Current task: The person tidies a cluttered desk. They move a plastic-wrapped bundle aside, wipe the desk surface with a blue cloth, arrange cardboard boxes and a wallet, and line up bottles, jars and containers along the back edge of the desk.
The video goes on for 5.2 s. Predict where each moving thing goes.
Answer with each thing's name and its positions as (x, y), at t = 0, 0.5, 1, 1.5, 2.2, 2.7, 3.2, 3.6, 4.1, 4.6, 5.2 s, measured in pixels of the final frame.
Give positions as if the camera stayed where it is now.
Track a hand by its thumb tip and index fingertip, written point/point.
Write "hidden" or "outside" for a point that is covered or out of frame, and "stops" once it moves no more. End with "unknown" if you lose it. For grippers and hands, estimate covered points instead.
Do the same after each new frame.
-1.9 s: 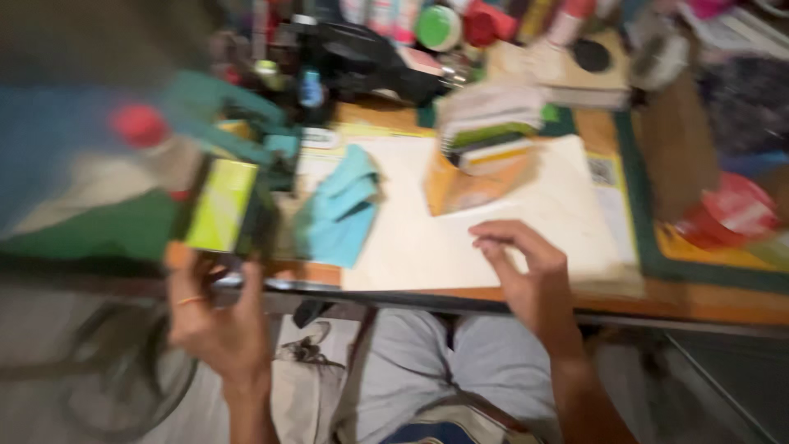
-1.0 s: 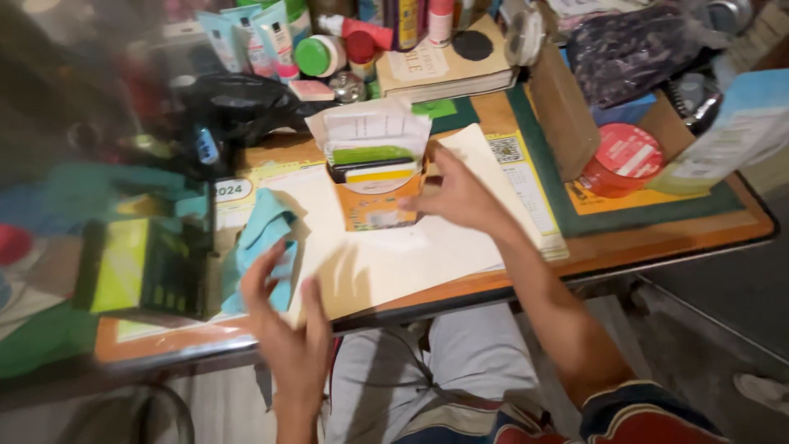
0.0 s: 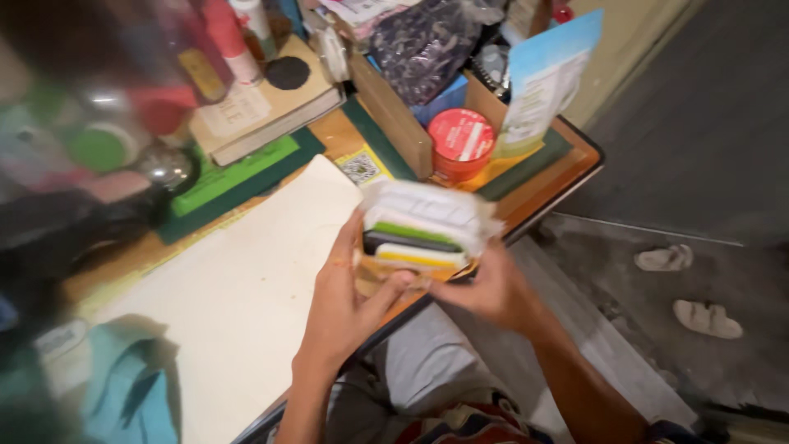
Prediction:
orange box filled with papers: (419, 243) (477, 195) (500, 174) (517, 167) (484, 172) stops
small bottle with coral cap: (234, 49) (234, 49) (234, 49) (234, 49) (234, 49) (234, 49) (234, 49) (242, 51) (251, 63) (222, 140) (224, 162)
left hand: (404, 274)/(362, 206) (456, 250)/(428, 188) (473, 227)/(448, 169) (483, 209)/(454, 154) (326, 238)/(331, 218) (251, 174)/(249, 162) (247, 171)/(238, 146) (244, 167)/(232, 142) (248, 168)/(215, 127) (229, 162)/(169, 121) (234, 167)/(197, 147)
right hand: (420, 288)/(421, 225) (496, 220)/(506, 169) (518, 198)/(534, 161) (540, 192)/(548, 159) (440, 243)/(435, 227) (282, 163)/(271, 128) (257, 67)/(240, 11) (245, 73)/(247, 31) (238, 76)/(245, 56) (235, 150)/(231, 136) (270, 50)/(280, 6)

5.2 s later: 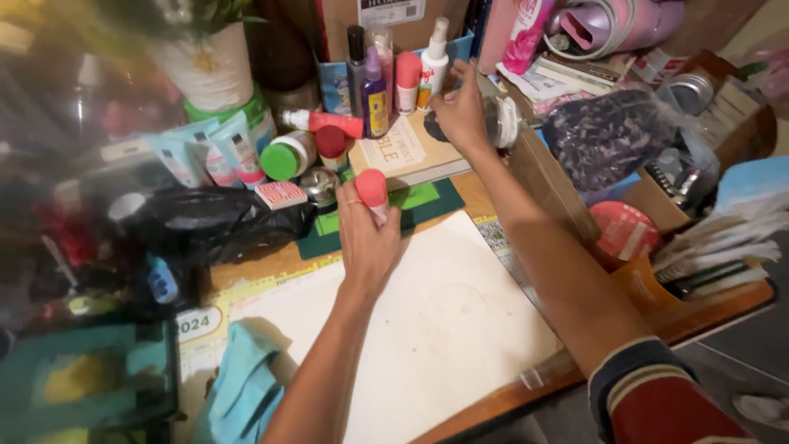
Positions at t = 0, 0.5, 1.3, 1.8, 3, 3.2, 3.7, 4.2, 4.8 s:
small bottle with coral cap: (374, 195) (376, 193) (367, 186) (396, 207) (372, 193) stops
white spray bottle: (432, 68) (435, 76) (415, 118) (400, 157) (337, 166) stops
purple spray bottle: (375, 99) (375, 99) (375, 99) (375, 99) (375, 99) (377, 98) (396, 90) (436, 72) (427, 67)
left hand: (391, 206)/(364, 180) (388, 206)/(364, 178) (382, 203)/(358, 174) (413, 222)/(405, 179) (395, 198)/(360, 176) stops
right hand: (432, 97)/(455, 62) (436, 96)/(456, 79) (408, 143)/(423, 120) (408, 186)/(404, 170) (400, 152)/(413, 133) (379, 123)/(403, 100) (388, 119)/(407, 104) (431, 91)/(446, 79) (429, 82)/(450, 59)

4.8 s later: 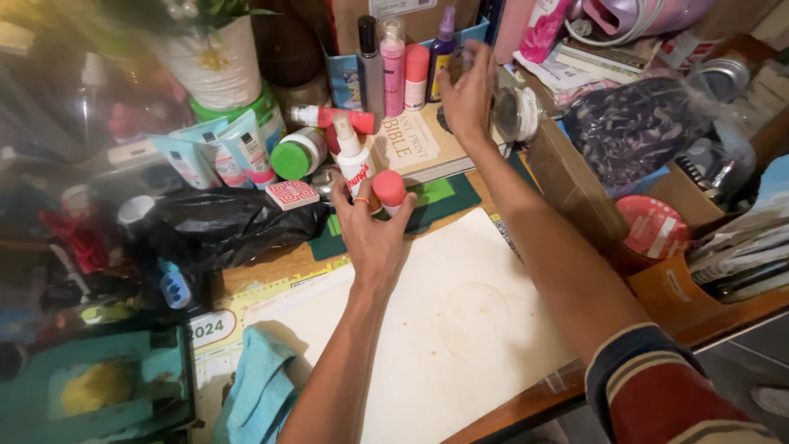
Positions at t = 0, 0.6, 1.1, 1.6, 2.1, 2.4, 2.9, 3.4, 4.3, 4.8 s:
small bottle with coral cap: (390, 191) (389, 194) (389, 191) (389, 193) (392, 191) (391, 189) (389, 185) (400, 161) (464, 57) (464, 60)
white spray bottle: (354, 163) (354, 163) (354, 161) (353, 163) (354, 161) (354, 160) (350, 159) (346, 153) (367, 155) (391, 154)
left hand: (412, 196)/(375, 175) (410, 199)/(374, 177) (412, 199)/(376, 177) (412, 199)/(376, 178) (414, 197)/(377, 174) (414, 197)/(376, 174) (414, 193)/(373, 170) (416, 194)/(380, 155) (396, 194)/(397, 182) (406, 200)/(410, 184)
right hand: (440, 71)/(461, 46) (348, 36)/(364, 10) (356, 31)/(356, 15) unknown

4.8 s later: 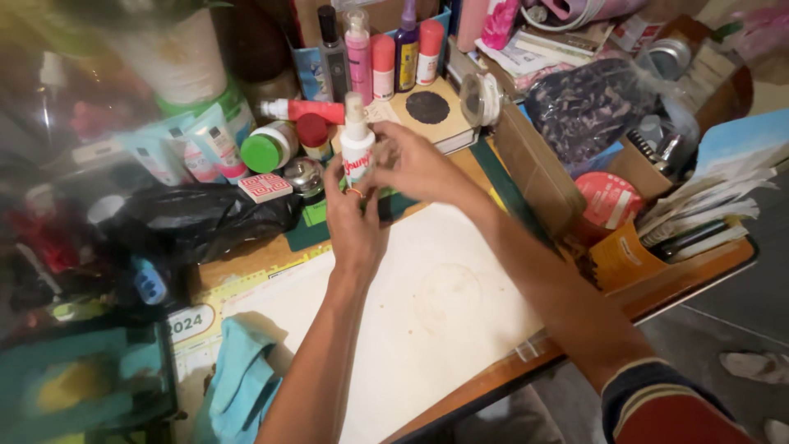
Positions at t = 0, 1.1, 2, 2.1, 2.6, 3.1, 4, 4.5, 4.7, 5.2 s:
white spray bottle: (357, 146) (456, 40) (451, 46) (448, 47) (446, 46) stops
left hand: (375, 191)/(377, 174) (381, 194)/(387, 184) (381, 194)/(386, 184) (381, 194)/(386, 185) (382, 195)/(385, 186) (383, 196)/(389, 191) stops
right hand: (373, 175)/(370, 134) (457, 48)/(468, 2) (460, 42)/(466, 19) (458, 43)/(463, 20) (463, 38)/(462, 14) (458, 46)/(459, 27) (427, 91)/(433, 66) (407, 94)/(402, 76) (400, 93)/(394, 74) (400, 93)/(394, 69)

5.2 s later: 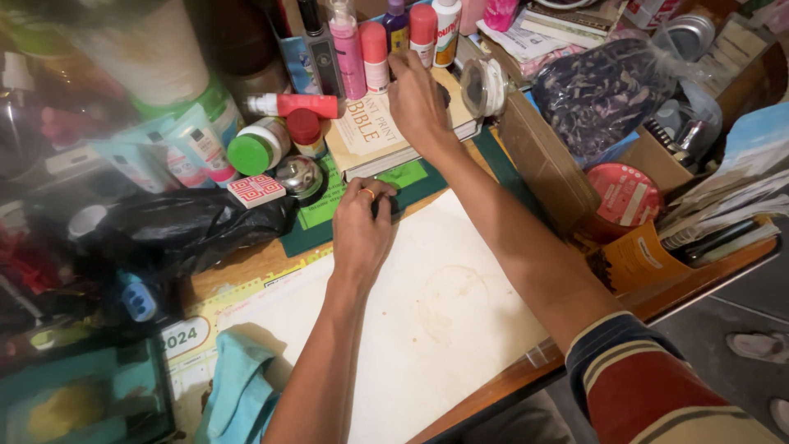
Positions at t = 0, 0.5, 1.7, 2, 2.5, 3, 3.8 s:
red spray bottle with white top: (296, 105) (296, 105) (296, 105) (296, 105) (296, 105) (296, 105) (271, 48)
left hand: (383, 199)/(391, 192) (382, 199)/(390, 193) (381, 200)/(387, 196) (381, 201)/(387, 197) (380, 201)/(386, 197) (379, 200)/(387, 198) (354, 189)/(361, 173)
right hand: (397, 84)/(390, 59) (383, 85)/(391, 76) (350, 80)/(363, 83) (350, 78)/(363, 83) (342, 84)/(352, 87) (304, 82)/(304, 76) (281, 71)/(251, 2)

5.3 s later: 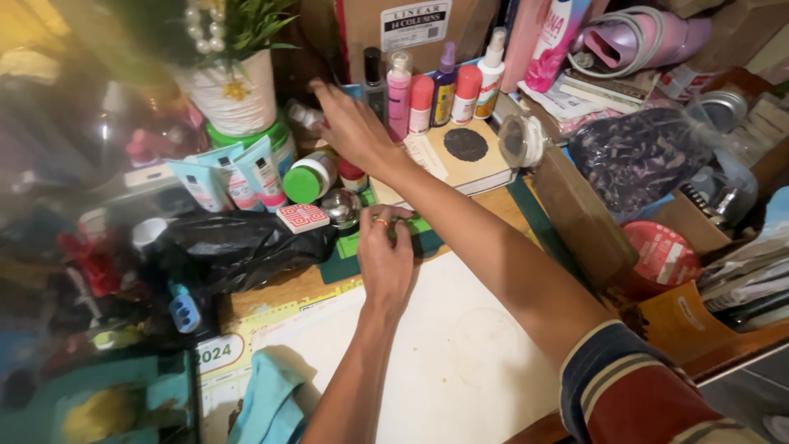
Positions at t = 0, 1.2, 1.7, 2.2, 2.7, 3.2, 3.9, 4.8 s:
red spray bottle with white top: (314, 121) (414, 145) (414, 140) (413, 139) (414, 139) (415, 139) (423, 118) (432, 113)
small jar with dark red lid: (353, 175) (353, 175) (357, 159) (350, 114) (352, 120) stops
left hand: (397, 225)/(405, 217) (362, 196)/(343, 167) (359, 162)/(353, 147) (355, 125)/(344, 98) (352, 132)/(330, 92) (357, 127)/(325, 90) (355, 134)/(338, 94) (353, 140)/(336, 99)
right hand: (315, 123)/(314, 79) (409, 157)/(422, 129) (413, 160)/(423, 134) (413, 160)/(425, 134) (413, 160)/(427, 133) (416, 158)/(426, 137) (421, 135)/(431, 117) (430, 132)/(440, 110)

